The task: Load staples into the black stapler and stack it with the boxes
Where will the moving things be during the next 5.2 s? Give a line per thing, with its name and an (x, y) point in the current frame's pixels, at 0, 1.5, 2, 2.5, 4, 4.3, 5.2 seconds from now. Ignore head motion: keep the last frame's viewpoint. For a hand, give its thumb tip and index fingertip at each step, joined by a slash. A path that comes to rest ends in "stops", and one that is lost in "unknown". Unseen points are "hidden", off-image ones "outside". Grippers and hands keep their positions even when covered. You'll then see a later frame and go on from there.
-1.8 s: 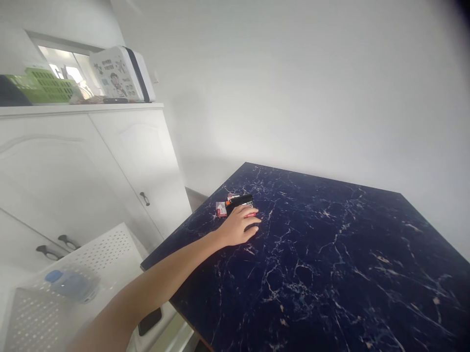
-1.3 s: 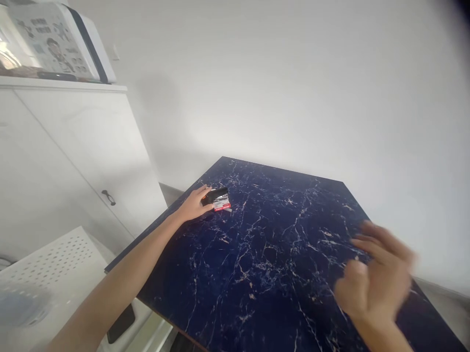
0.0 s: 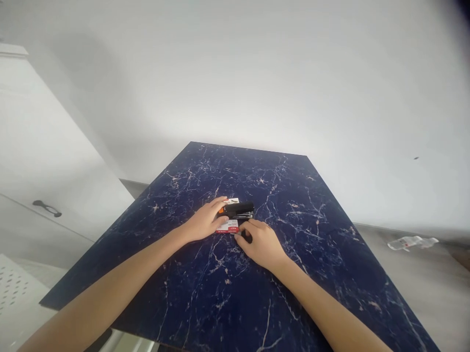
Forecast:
silver strip of staples: hidden (246, 238) (257, 228) (242, 240) (257, 218) hidden hidden
left hand: (228, 217)/(232, 202) (224, 218)/(228, 205) (224, 221)/(232, 208) (238, 243)/(244, 240) (221, 215)/(227, 213) (221, 215)/(227, 213) (227, 221)/(227, 208)
right hand: (238, 236)/(243, 237) (253, 238)/(249, 238) (259, 228)/(262, 232) (249, 246)/(240, 247) (264, 221)/(260, 222) (264, 222)/(260, 223) (245, 238)/(247, 238)

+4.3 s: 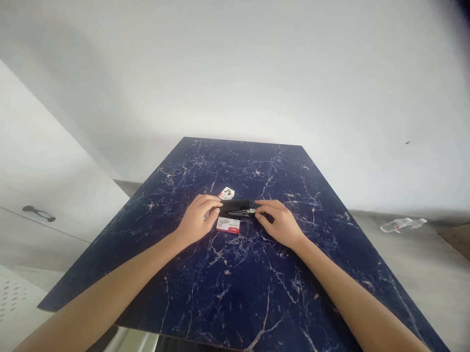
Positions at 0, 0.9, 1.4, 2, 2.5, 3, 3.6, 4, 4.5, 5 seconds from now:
black stapler with orange button: (234, 207) (235, 205) (249, 211) (244, 212) stops
red and white staple box: (228, 226) (228, 226) (234, 244) (233, 224) (231, 234) (231, 234) (231, 234) (231, 234) (230, 237) (234, 236)
red and white staple box: (203, 209) (203, 209) (203, 209) (203, 209) (199, 210) (228, 220) (231, 224) stops
small white printed box: (227, 194) (227, 194) (227, 194) (227, 194) (227, 194) (227, 194) (227, 194) (227, 197) (230, 204) (233, 205)
left hand: (217, 209)/(223, 206) (224, 214)/(224, 202) (229, 255)/(246, 227) (231, 239)/(235, 228) (202, 219)/(212, 203) (232, 230)/(235, 206) (232, 239)/(236, 207) (224, 206)/(227, 194) (230, 224)/(234, 205) (231, 243)/(237, 201)
right hand: (261, 213)/(257, 214) (242, 230)/(244, 229) (252, 217)/(255, 217) (246, 232)/(245, 207) (244, 233)/(246, 208) (243, 232)/(245, 208) (247, 225)/(246, 210) (247, 225)/(246, 211) (247, 225)/(245, 211) (246, 229)/(247, 206)

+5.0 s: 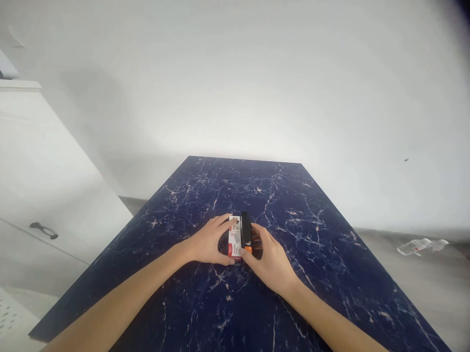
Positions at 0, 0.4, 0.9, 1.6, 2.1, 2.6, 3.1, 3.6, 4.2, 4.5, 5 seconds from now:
black stapler with orange button: (247, 232) (302, 210) (348, 211) (348, 220) stops
red and white staple box: (235, 256) (293, 227) (336, 227) (335, 233) stops
red and white staple box: (234, 243) (292, 218) (336, 219) (336, 226) stops
small white printed box: (234, 223) (289, 207) (330, 207) (324, 212) stops
left hand: (233, 264)/(239, 218) (301, 242)/(295, 203) (346, 243)/(336, 204) (244, 234)/(256, 224) (242, 233)/(248, 235) (242, 235)/(246, 240) (243, 236)/(246, 242) (243, 237)/(245, 242) (243, 237)/(245, 242) (243, 236)/(245, 242) (235, 233)/(242, 232)
right hand: (247, 249)/(248, 224) (304, 219)/(305, 207) (344, 214)/(350, 208) (252, 235)/(245, 217) (249, 238)/(239, 223) (249, 239)/(238, 225) (249, 239)/(237, 228) (249, 240)/(238, 229) (250, 239)/(238, 231) (249, 240)/(237, 229) (259, 233)/(250, 220)

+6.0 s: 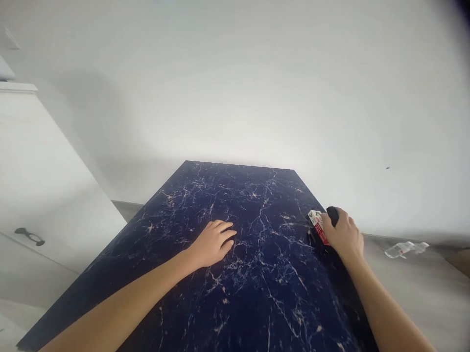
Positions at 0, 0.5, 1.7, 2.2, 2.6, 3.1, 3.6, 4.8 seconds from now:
black stapler with orange button: (333, 217) hidden (170, 208) (175, 209) (173, 208) (173, 208) (176, 206) (173, 204)
red and white staple box: (321, 237) hidden hidden hidden hidden hidden hidden (185, 210)
red and white staple box: (322, 230) hidden (158, 215) hidden hidden hidden hidden (154, 211)
small white printed box: (315, 217) hidden (162, 203) (167, 200) stops
left hand: (232, 241)/(239, 233) (231, 237)/(237, 228) (166, 220)/(169, 214) (172, 217)/(169, 214) (169, 214)/(166, 210) (169, 214)/(166, 211) (174, 215)/(166, 214) (180, 205)/(181, 194)

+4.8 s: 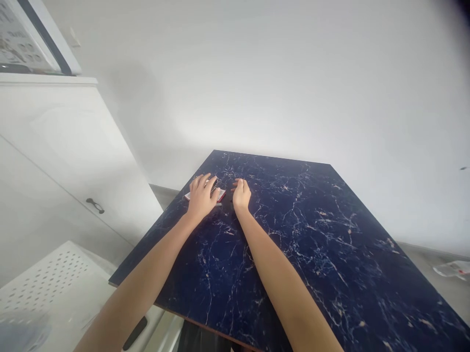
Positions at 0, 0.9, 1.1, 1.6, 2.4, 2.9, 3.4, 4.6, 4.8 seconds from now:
black stapler with orange button: (211, 189) (209, 190) (209, 190) (209, 190) (209, 190) (209, 190) (210, 187) (270, 227) (270, 227)
red and white staple box: (220, 195) (220, 195) (220, 195) (220, 195) (220, 195) (220, 195) (220, 195) (274, 254) (274, 253)
small white printed box: (207, 184) (207, 184) (207, 184) (207, 184) (207, 184) (207, 184) hidden (272, 218) (273, 219)
left hand: (218, 190)/(218, 179) (278, 234)/(284, 225) (277, 235)/(282, 228) (276, 235)/(282, 228) (274, 234)/(281, 227) (246, 205)/(251, 206) (210, 184)/(210, 179) (265, 235)/(269, 210) (264, 235)/(269, 213)
right hand: (242, 181)/(234, 181) (278, 236)/(273, 218) (277, 241)/(271, 221) (279, 241)/(272, 223) (280, 241)/(273, 223) (280, 242)/(273, 229) (279, 242)/(272, 228) (269, 269)/(278, 270) (274, 260)/(278, 264)

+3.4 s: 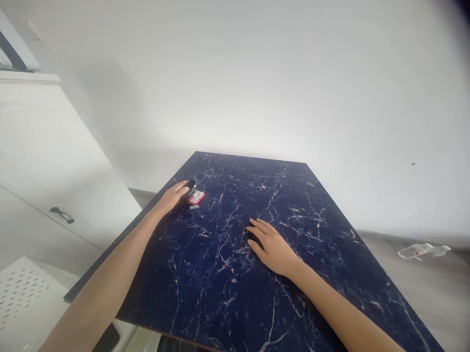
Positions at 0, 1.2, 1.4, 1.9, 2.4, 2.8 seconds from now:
black stapler with orange button: (187, 190) (235, 227) (235, 227) (237, 228) (241, 223) (241, 223)
red and white staple box: (196, 198) (241, 253) (240, 253) (246, 251) stops
silver strip of staples: (194, 207) (194, 207) (194, 207) (194, 207) (194, 207) (246, 276)
left hand: (185, 187)/(187, 181) (236, 235)/(241, 210) (235, 235)/(241, 213) (241, 237)/(242, 227) (237, 255)/(249, 246) (245, 276)/(245, 274)
right hand: (250, 241)/(246, 228) (238, 269)/(247, 269) (243, 260)/(247, 263) (257, 235)/(260, 238) (275, 234)/(276, 236) (277, 223)/(276, 226)

